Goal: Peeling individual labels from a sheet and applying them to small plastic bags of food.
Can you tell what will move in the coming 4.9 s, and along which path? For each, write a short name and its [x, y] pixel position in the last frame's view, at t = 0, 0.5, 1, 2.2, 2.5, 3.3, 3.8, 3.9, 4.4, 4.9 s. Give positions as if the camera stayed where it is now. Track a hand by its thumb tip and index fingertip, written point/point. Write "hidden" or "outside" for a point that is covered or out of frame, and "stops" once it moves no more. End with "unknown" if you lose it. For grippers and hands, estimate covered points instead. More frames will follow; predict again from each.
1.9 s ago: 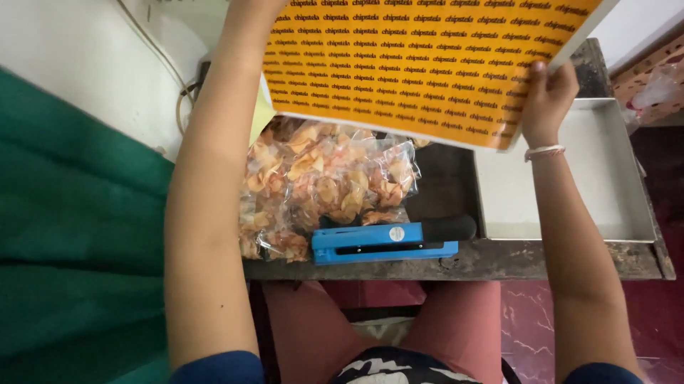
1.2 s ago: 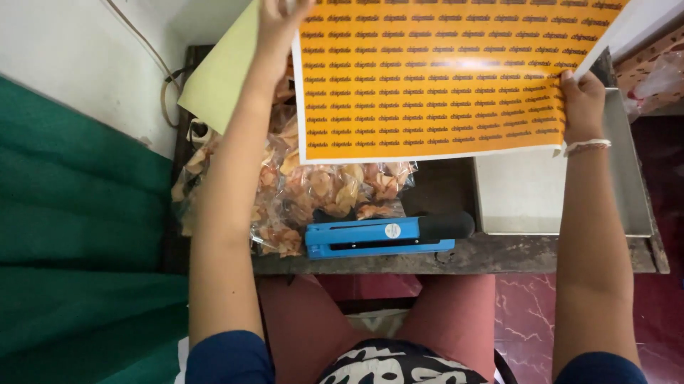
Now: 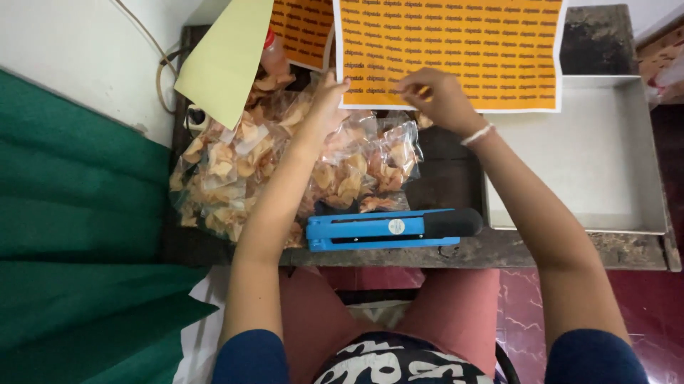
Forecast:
orange label sheet: [449, 48] [464, 54] [462, 59] [458, 59] [459, 59] [455, 59] [455, 76] stops
small orange label: hidden hidden hidden hidden [368, 86] [374, 74] [379, 77] [378, 78] [383, 86] [397, 92]
left hand: [353, 99]/[343, 73] [362, 101]/[358, 75] [363, 101]/[357, 77] [365, 98]/[359, 80] [363, 97]/[358, 80] [349, 92]/[336, 66] [377, 74]/[363, 57] [378, 77]/[364, 58] [373, 91]/[368, 65] [364, 108]/[362, 81]
right hand: [407, 91]/[403, 83] [369, 101]/[366, 87] [366, 98]/[366, 87] [362, 90]/[363, 90] [365, 85]/[367, 87] [384, 67]/[387, 73] [379, 83]/[382, 79] [378, 87]/[382, 81] [388, 84]/[391, 81] [407, 94]/[406, 98]

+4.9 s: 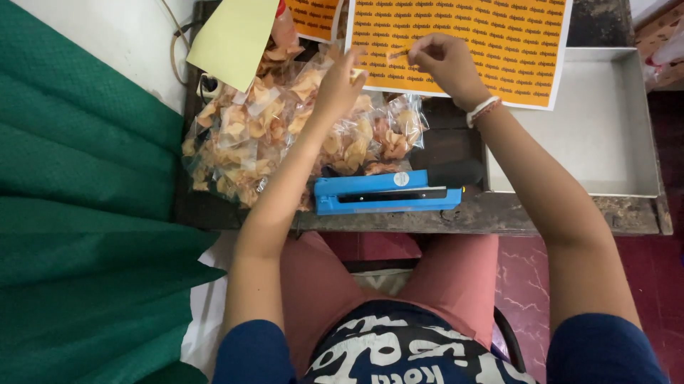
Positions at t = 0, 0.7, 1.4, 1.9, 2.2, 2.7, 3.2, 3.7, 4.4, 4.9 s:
small orange label: [400, 53] [430, 20] hidden hidden hidden [423, 55] [412, 90] stops
small clear bag of chips: hidden [370, 73] [406, 72] [413, 74] [415, 69] [410, 68] [411, 83] stops
left hand: [368, 73]/[367, 46] [373, 55]/[376, 51] [393, 59]/[400, 30] [400, 68]/[404, 51] [403, 78]/[405, 59] [400, 75]/[396, 59] [399, 93]/[398, 76] stops
right hand: [409, 54]/[408, 59] [439, 48]/[441, 30] [427, 56]/[448, 1] [430, 49]/outside [432, 43]/[441, 18] [441, 47]/[441, 54] [424, 84]/[424, 91] [423, 88]/[427, 93] [416, 90]/[427, 94] [416, 90]/[427, 95]

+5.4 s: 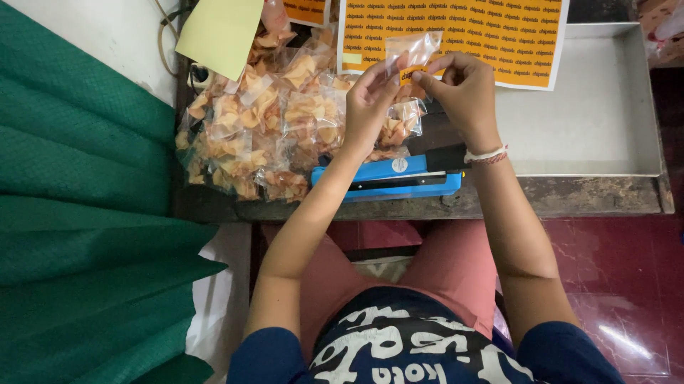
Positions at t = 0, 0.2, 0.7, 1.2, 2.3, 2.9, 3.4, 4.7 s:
orange label sheet: [452, 26] [452, 26] [452, 26] [452, 26] [452, 26] [452, 26] [452, 26] [457, 7]
small orange label: [411, 75] [413, 74] [411, 74] [414, 70] [411, 75] [414, 72] [415, 69] [524, 69]
small clear bag of chips: [411, 66] [413, 66] [412, 65] [411, 64] [410, 69] [416, 68] [418, 71] [526, 72]
left hand: [400, 81]/[400, 59] [400, 81]/[402, 60] [395, 77]/[399, 56] [408, 77]/[402, 58] [395, 74]/[397, 57] [410, 81]/[406, 62] [407, 77]/[408, 59] [434, 60]/[454, 47]
right hand: [415, 73]/[426, 77] [414, 72]/[427, 78] [414, 73]/[429, 75] [413, 73]/[429, 77] [427, 67]/[433, 72] [414, 73]/[441, 76] [423, 73]/[435, 68] [534, 74]/[532, 80]

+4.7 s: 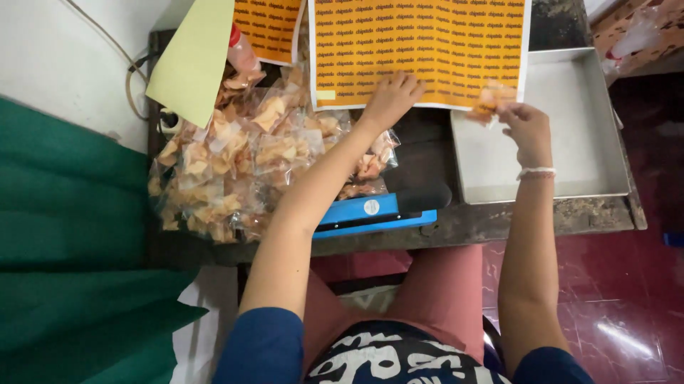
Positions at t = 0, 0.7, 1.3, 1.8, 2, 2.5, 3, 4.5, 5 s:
orange label sheet: [419, 45] [360, 13] [427, 6] [425, 20] [429, 35] [411, 45] [415, 45] [411, 50] [408, 50]
small orange label: [488, 100] [474, 77] hidden hidden hidden hidden hidden hidden hidden
small clear bag of chips: [491, 103] [472, 83] [462, 64] [462, 70] hidden hidden hidden hidden hidden
left hand: [403, 93]/[421, 81] outside [408, 23]/[419, 14] [414, 48]/[419, 39] [405, 92]/[416, 67] [324, 91]/[302, 68] [321, 94]/[313, 74] [319, 88]/[315, 67] [311, 88]/[308, 65]
right hand: [498, 105]/[498, 111] [481, 79]/[481, 79] [466, 60]/[476, 57] [486, 75]/[496, 53] [497, 70]/[497, 61] [467, 89]/[464, 109] [353, 85]/[352, 84] [327, 79]/[326, 79] [336, 72]/[333, 76]

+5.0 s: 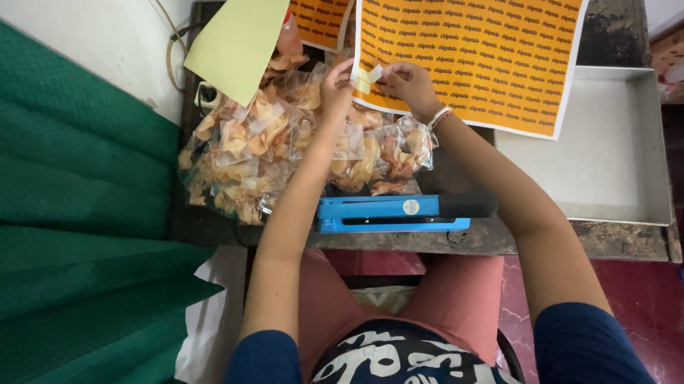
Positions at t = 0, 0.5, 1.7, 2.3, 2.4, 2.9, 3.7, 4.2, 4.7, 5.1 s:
orange label sheet: [468, 59] [466, 60] [471, 84] stops
small orange label: [374, 74] [397, 81] [421, 97] [445, 70] [435, 68] [421, 98] [412, 123] [411, 132] stops
small clear bag of chips: hidden hidden [358, 114] [409, 135] [410, 135] [409, 143] stops
left hand: [355, 85]/[355, 61] [354, 89]/[342, 55] [390, 122]/[361, 99] [413, 134]/[405, 120] [417, 137]/[410, 122] [413, 141]/[414, 129] [399, 134]/[397, 109] [396, 135]/[402, 117] [393, 136]/[397, 114] [395, 138]/[397, 112]
right hand: [384, 72]/[380, 76] [404, 73]/[415, 74] [426, 92]/[421, 88] [456, 75]/[446, 56] [445, 77]/[434, 56] [432, 102]/[416, 86] [420, 127]/[407, 116] [418, 137]/[408, 123] [423, 133]/[419, 113] [425, 134]/[419, 125]

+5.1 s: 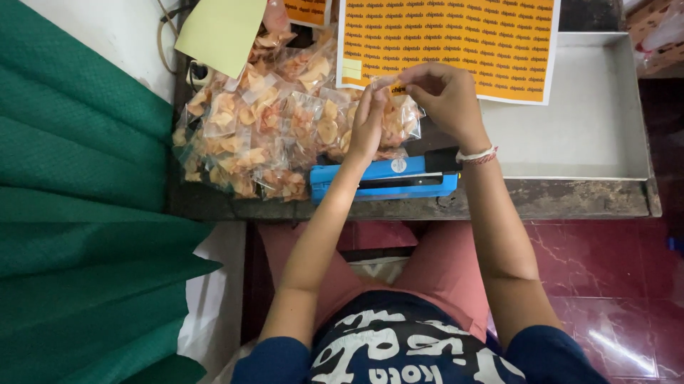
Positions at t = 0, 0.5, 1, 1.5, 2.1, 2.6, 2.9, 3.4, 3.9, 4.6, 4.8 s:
left hand: [379, 94]/[381, 73] [379, 92]/[389, 79] [380, 92]/[390, 80] [381, 92]/[392, 82] [382, 94]/[391, 81] [383, 94]/[390, 80] [382, 94]/[387, 79] [381, 94]/[388, 79] [381, 94]/[387, 79] [387, 94]/[394, 83] [387, 95]/[394, 85]
right hand: [406, 86]/[400, 78] [403, 91]/[399, 81] [401, 96]/[403, 66] [401, 97]/[405, 63] [396, 99]/[402, 67] [396, 99]/[404, 64] [396, 99]/[405, 64] [397, 99]/[404, 64] [396, 98]/[404, 63] [426, 84]/[412, 69] [436, 86]/[423, 71]

